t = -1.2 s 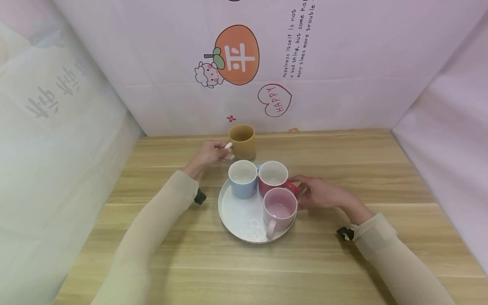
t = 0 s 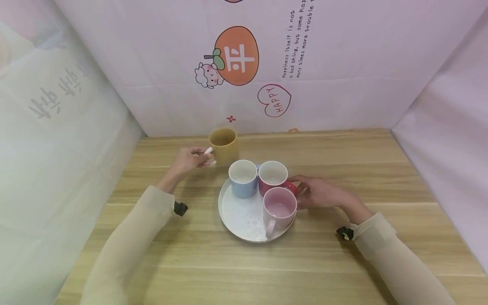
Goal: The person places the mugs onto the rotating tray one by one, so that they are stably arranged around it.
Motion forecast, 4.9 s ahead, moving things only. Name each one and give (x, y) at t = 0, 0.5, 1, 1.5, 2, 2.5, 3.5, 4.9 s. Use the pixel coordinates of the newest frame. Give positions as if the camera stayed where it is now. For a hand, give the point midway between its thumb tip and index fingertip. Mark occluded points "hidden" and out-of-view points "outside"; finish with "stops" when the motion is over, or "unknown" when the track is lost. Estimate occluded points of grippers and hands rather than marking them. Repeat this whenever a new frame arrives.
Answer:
yellow mug with white handle: (224, 146) (220, 149) (214, 153) (209, 158) (206, 165) (210, 175) (235, 196) (247, 206)
left hand: (216, 155) (211, 158) (203, 161) (197, 167) (192, 175) (193, 185) (217, 202) (230, 212)

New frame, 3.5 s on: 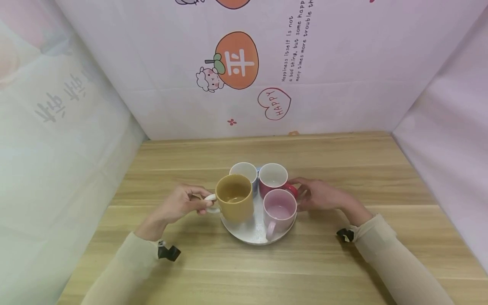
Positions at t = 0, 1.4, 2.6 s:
yellow mug with white handle: (235, 197) (247, 208) (248, 206)
left hand: (217, 204) (230, 213) (230, 208)

